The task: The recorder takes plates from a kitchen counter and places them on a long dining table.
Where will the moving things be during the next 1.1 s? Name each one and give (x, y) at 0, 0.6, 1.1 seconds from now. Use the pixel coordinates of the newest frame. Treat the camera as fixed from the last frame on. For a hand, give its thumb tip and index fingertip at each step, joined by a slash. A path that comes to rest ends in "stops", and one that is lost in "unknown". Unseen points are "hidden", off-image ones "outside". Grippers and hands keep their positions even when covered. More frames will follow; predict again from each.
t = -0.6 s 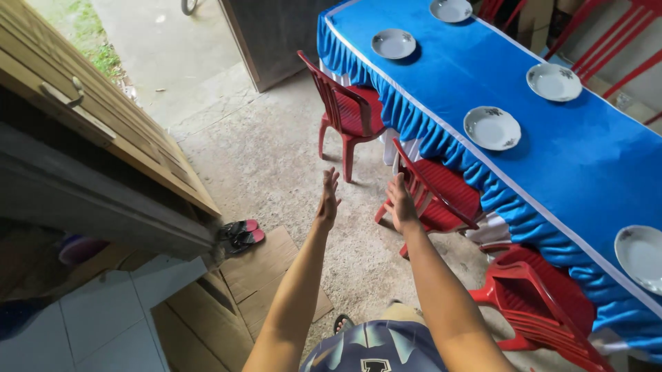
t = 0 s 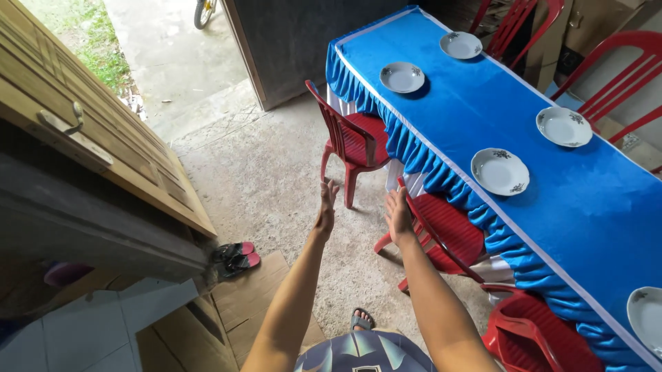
left hand: (321, 186)/(331, 179) (334, 163)/(340, 165) (294, 192)/(314, 193)
right hand: (406, 189)/(391, 190) (401, 187)/(403, 191) (363, 235)/(363, 229)

